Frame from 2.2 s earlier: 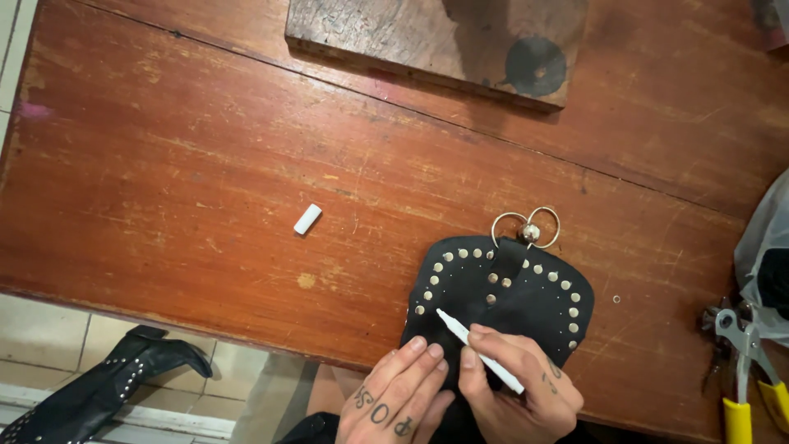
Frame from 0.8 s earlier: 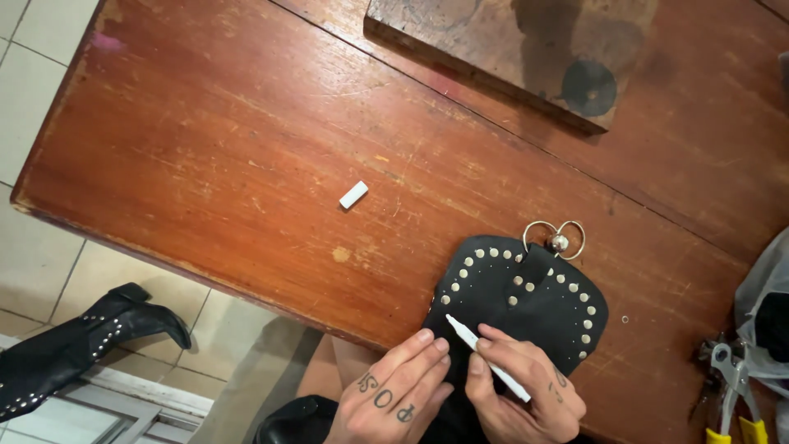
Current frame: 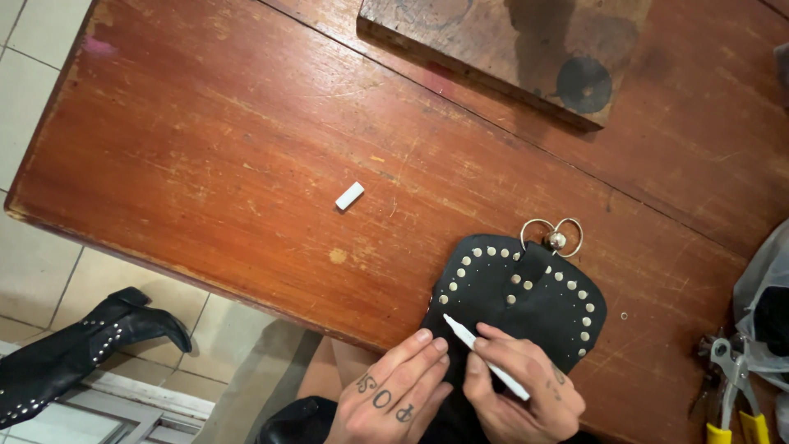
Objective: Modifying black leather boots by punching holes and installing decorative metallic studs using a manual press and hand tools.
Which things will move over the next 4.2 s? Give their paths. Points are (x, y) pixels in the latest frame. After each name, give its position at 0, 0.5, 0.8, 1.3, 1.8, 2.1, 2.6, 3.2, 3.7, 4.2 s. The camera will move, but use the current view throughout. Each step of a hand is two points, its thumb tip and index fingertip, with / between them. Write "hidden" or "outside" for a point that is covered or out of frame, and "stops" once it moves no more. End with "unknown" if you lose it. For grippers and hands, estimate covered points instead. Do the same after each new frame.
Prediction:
black studded leather boot: (512, 323) (512, 323) (512, 323) (454, 408) outside outside outside outside outside outside
white marker pen: (486, 356) (651, 365) (735, 439) outside outside outside outside outside outside outside
left hand: (442, 379)/(441, 357) (406, 385)/(404, 373) (382, 415)/(383, 403) (660, 395)/(673, 354) outside unknown
right hand: (479, 343)/(490, 338) (633, 381)/(644, 369) (708, 440)/(737, 431) outside outside outside outside/(546, 412) outside outside outside

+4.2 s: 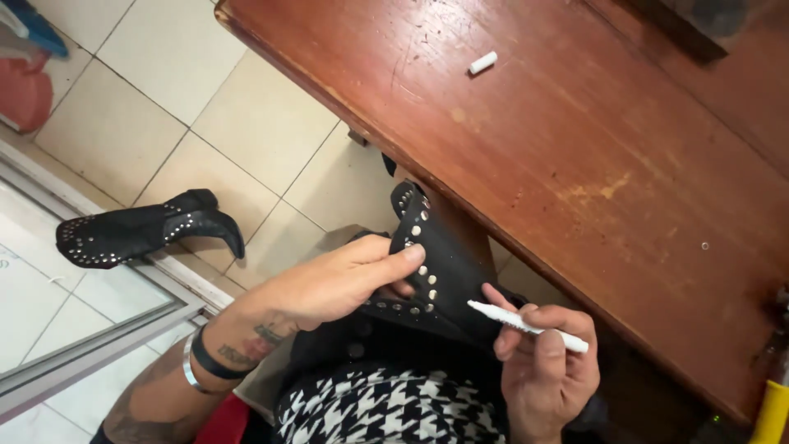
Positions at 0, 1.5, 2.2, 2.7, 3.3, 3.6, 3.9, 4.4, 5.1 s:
black studded leather boot: (466, 296) (470, 284) (467, 303) (466, 312) (470, 309) (466, 304) stops
white marker pen: (528, 326) (503, 317) (514, 310) (507, 313) (526, 309) (507, 296) (503, 297) (501, 294) (494, 294)
left hand: (414, 250)/(428, 283) (421, 254)/(433, 292) (414, 256)/(427, 296) (411, 257)/(422, 293) (412, 258)/(421, 294) (409, 259)/(419, 292) (409, 260)/(422, 297) (408, 260)/(420, 298) (407, 260)/(419, 283)
right hand: (552, 328)/(536, 315) (517, 317)/(506, 308) (535, 313)/(520, 300) (523, 311)/(511, 303) (547, 304)/(529, 297) (527, 289)/(511, 286) (522, 288)/(506, 285) (521, 287)/(506, 283) (517, 286)/(501, 281)

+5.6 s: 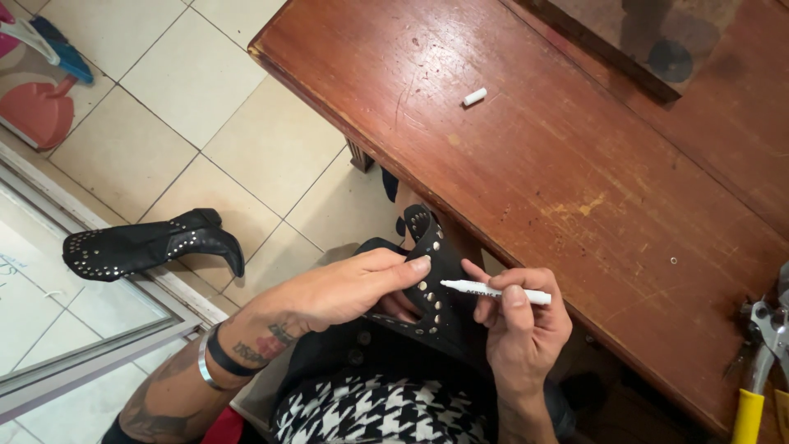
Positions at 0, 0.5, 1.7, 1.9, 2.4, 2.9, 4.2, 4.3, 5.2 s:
black studded leather boot: (462, 313) (461, 314) (460, 320) (451, 330) (438, 333) (440, 335) (438, 341) stops
white marker pen: (496, 291) (491, 286) (495, 289) (478, 299) (455, 299) stops
left hand: (419, 262)/(427, 287) (419, 262)/(427, 293) (412, 284)/(420, 315) (398, 288)/(389, 317) (382, 273)/(387, 314) (385, 274)/(380, 316) (370, 285)/(375, 299) (372, 284)/(375, 299) (366, 287)/(369, 293)
right hand: (514, 285)/(501, 282) (513, 280)/(497, 275) (519, 283)/(501, 279) (499, 292)/(483, 291) (470, 292)/(455, 293) (469, 291)/(452, 292) (462, 292)/(447, 295) (461, 292)/(446, 296) (468, 292)/(454, 292)

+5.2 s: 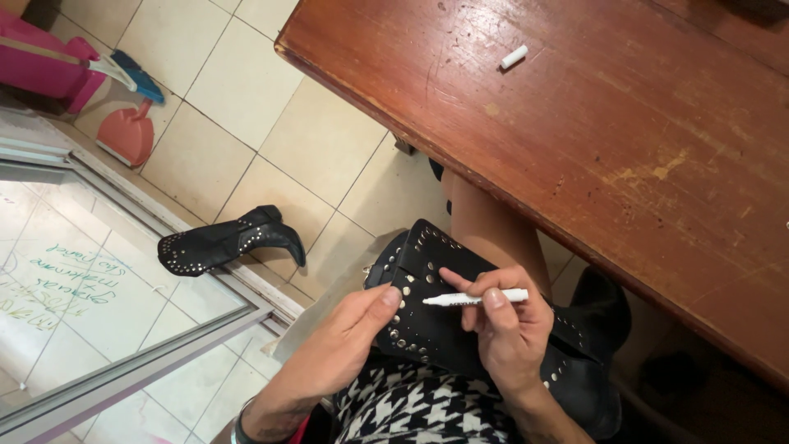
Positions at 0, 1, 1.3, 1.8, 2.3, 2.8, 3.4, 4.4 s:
white marker pen: (476, 298) (467, 300) (482, 289) (471, 293) (515, 283) (470, 297) (457, 297) (459, 287)
left hand: (386, 293)/(397, 294) (388, 296)/(400, 304) (390, 296)/(404, 304) (392, 289)/(406, 323) (391, 298)/(398, 323) (391, 288)/(413, 294) (387, 287)/(411, 292) (387, 287)/(415, 280)
right hand: (492, 289)/(477, 290) (480, 290)/(466, 294) (499, 280)/(482, 283) (484, 286)/(468, 287) (538, 290)/(520, 281) (490, 299)/(474, 288) (465, 293)/(458, 289) (467, 282)/(460, 278)

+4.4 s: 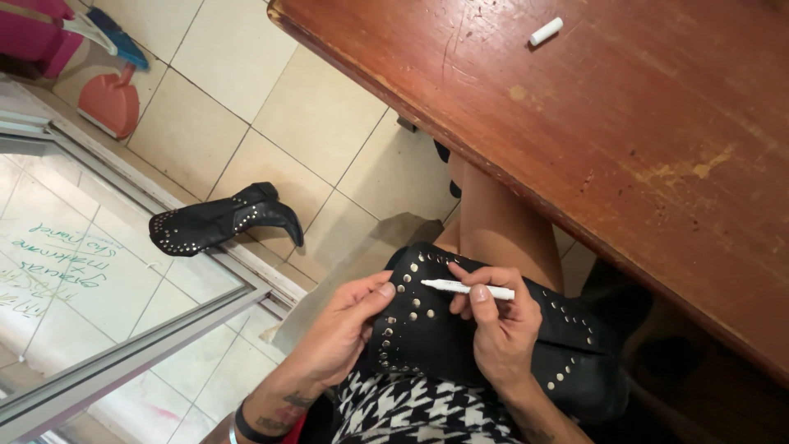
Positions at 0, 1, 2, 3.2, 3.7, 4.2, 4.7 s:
black studded leather boot: (465, 338) (473, 336) (479, 340) (493, 353) (480, 354) (476, 358) (472, 355)
white marker pen: (467, 289) (477, 278) (491, 283) (523, 299) (492, 311) (490, 329) (486, 328)
left hand: (389, 285)/(419, 278) (389, 292)/(414, 276) (387, 296)/(409, 278) (385, 308)/(405, 289) (409, 274)/(425, 291) (406, 286)/(427, 302) (407, 286)/(429, 303)
right hand: (476, 283)/(468, 279) (486, 274)/(477, 271) (498, 279)/(489, 276) (533, 299)/(522, 290) (502, 316)/(495, 305) (495, 328)/(492, 319) (489, 329)/(488, 320)

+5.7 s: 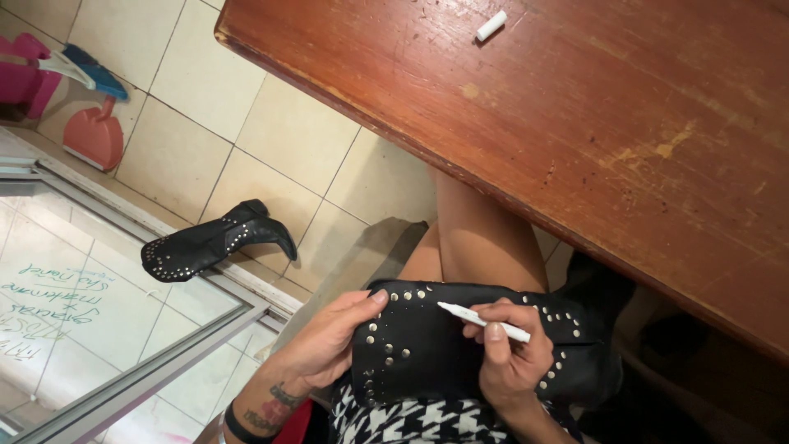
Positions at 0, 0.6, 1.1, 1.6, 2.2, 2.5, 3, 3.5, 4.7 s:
black studded leather boot: (469, 353) (471, 355) (480, 353) (485, 349) (487, 345) (486, 344) (486, 348) (526, 357) outside
white marker pen: (483, 321) (483, 322) (506, 306) (504, 308) (503, 311) (500, 310) (500, 315) (602, 308) outside
left hand: (381, 293)/(408, 306) (380, 302)/(407, 312) (381, 301)/(411, 311) (385, 260)/(428, 289) (419, 287)/(445, 303) (418, 288)/(445, 304) (419, 291)/(448, 306) (447, 336)/(465, 360) outside
right hand: (494, 319)/(487, 312) (489, 319)/(484, 313) (518, 305)/(511, 296) (520, 307)/(512, 299) (515, 309)/(507, 303) (511, 310)/(502, 305) (514, 313)/(505, 306) (567, 365)/(588, 303) (693, 352)/outside

